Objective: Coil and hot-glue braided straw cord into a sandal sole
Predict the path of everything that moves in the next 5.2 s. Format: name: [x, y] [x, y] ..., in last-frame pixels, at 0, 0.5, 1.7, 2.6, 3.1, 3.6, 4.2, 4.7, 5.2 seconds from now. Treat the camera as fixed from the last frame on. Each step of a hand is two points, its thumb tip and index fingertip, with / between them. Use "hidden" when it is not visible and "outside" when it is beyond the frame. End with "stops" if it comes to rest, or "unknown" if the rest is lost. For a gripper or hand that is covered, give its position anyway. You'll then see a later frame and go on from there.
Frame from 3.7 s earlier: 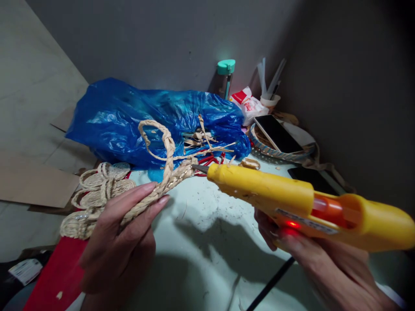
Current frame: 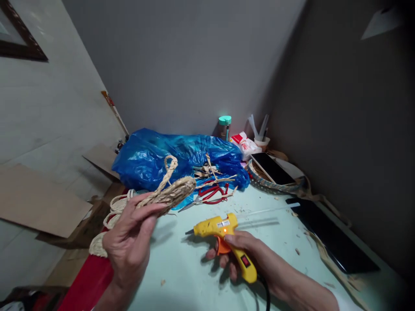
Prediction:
yellow hot glue gun: [226, 235] hidden [237, 255] stops
translucent glue stick: [267, 212] hidden hidden hidden hidden [291, 239] stops
coiled straw sole with braided cord: [169, 195] [182, 215] [199, 221] [199, 223] [199, 222] [199, 221] [214, 220] [229, 218] [227, 223]
left hand: [154, 213]/[162, 208] [165, 218]/[154, 191] [186, 219]/[189, 208] [184, 218]/[188, 212] [182, 217]/[186, 212] [184, 216]/[187, 209] [200, 214]/[203, 203] [219, 212]/[224, 200] [216, 215]/[226, 207]

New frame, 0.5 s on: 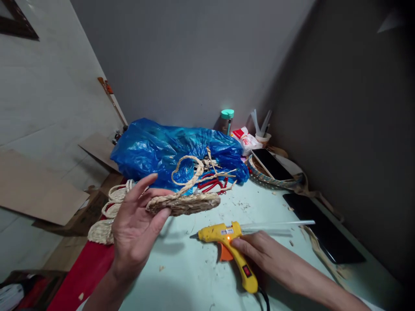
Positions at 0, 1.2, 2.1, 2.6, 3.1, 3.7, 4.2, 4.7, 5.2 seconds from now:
coiled straw sole with braided cord: [184, 204] [200, 211] [200, 213] [200, 212] [199, 211] [215, 210] [230, 209] [227, 214] [225, 214]
left hand: [166, 207]/[156, 179] [187, 209]/[190, 198] [184, 208]/[189, 202] [182, 207]/[186, 202] [184, 206]/[187, 199] [201, 204]/[204, 194] [219, 203]/[225, 192] [216, 206]/[227, 198] [216, 205]/[223, 198]

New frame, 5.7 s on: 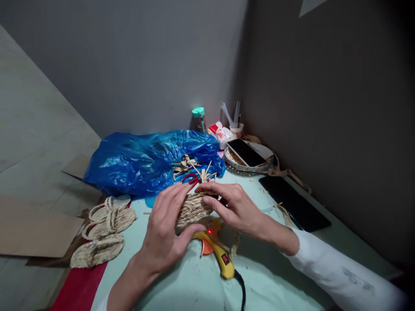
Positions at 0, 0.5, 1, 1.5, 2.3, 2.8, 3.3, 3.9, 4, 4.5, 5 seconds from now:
coiled straw sole with braided cord: [193, 208] [196, 210] [193, 211] [192, 213] [177, 209] [161, 206] [168, 210] [186, 233] [189, 241] [205, 240] [211, 239]
left hand: [199, 219]/[192, 188] [198, 218]/[197, 198] [195, 219]/[195, 199] [195, 219]/[194, 201] [183, 212]/[178, 195] [169, 209]/[160, 192] [165, 215]/[150, 195] [187, 239]/[179, 218] [194, 246]/[188, 224] [207, 246]/[207, 227] [208, 247]/[212, 226]
right hand: [204, 197]/[195, 192] [202, 201]/[193, 195] [204, 196]/[196, 189] [205, 195]/[198, 192] [219, 161]/[222, 162] [142, 102]/[147, 98] [164, 169]/[162, 160] [204, 217]/[194, 171] [198, 225]/[190, 179] [208, 212]/[205, 187] [213, 216]/[214, 200]

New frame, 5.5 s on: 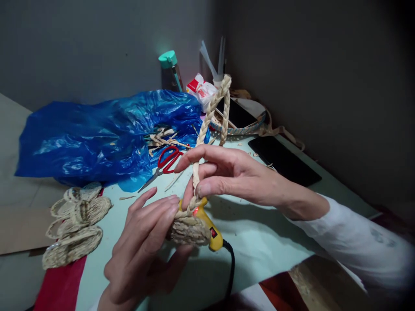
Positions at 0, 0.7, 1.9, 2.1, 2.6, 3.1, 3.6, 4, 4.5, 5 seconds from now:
yellow hot glue gun: [206, 223] [206, 223] [187, 212] [185, 150] [220, 147] [220, 156] [221, 166] [219, 164] [223, 163] [218, 165]
translucent glue stick: hidden hidden hidden hidden [288, 117] [285, 126] [283, 135] [281, 135] [281, 130] [281, 135]
coiled straw sole with braided cord: [188, 230] [177, 221] [116, 198] [128, 200] [140, 208] [143, 208] [147, 210] stops
left hand: [186, 234]/[185, 208] [182, 224]/[178, 205] [131, 198]/[113, 181] [140, 203]/[125, 185] [148, 213]/[138, 187] [147, 216]/[139, 184] [150, 216]/[143, 187] [150, 216]/[144, 186] stops
right hand: [192, 190]/[177, 172] [242, 183]/[224, 164] [195, 246]/[197, 236] [181, 190]/[183, 190] [204, 179]/[205, 181] unknown

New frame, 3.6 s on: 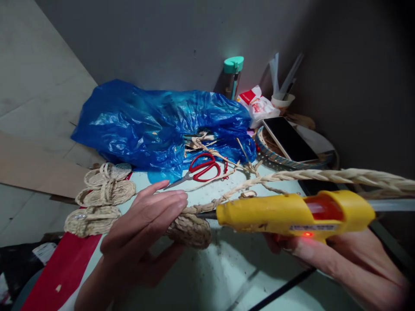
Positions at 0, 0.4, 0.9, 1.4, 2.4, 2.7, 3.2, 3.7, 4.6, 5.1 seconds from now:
yellow hot glue gun: [298, 216] [297, 214] [297, 212] [300, 217] [311, 220] [313, 221] [313, 224] [315, 225] [326, 238] [317, 229]
translucent glue stick: [395, 205] [390, 205] [387, 198] [396, 209] outside outside outside outside outside outside
coiled straw sole with braided cord: [188, 230] [190, 230] [191, 230] [190, 228] [183, 225] [183, 223] [178, 221] [177, 219] [172, 215] [180, 224]
left hand: [183, 232]/[195, 205] [185, 233]/[197, 204] [186, 233]/[195, 205] [187, 231]/[197, 205] [183, 228]/[187, 202] [180, 227]/[186, 198] [180, 227]/[182, 194] [180, 225]/[181, 197] [175, 216]/[177, 196] [182, 230]/[184, 202]
right hand: [284, 238]/[271, 243] [278, 233]/[269, 242] [279, 235]/[274, 246] [279, 236]/[271, 244] [286, 242]/[267, 233] [288, 240]/[274, 235] [291, 243]/[277, 245] [291, 245]/[278, 253] [295, 255]/[249, 230] [292, 248]/[256, 242]

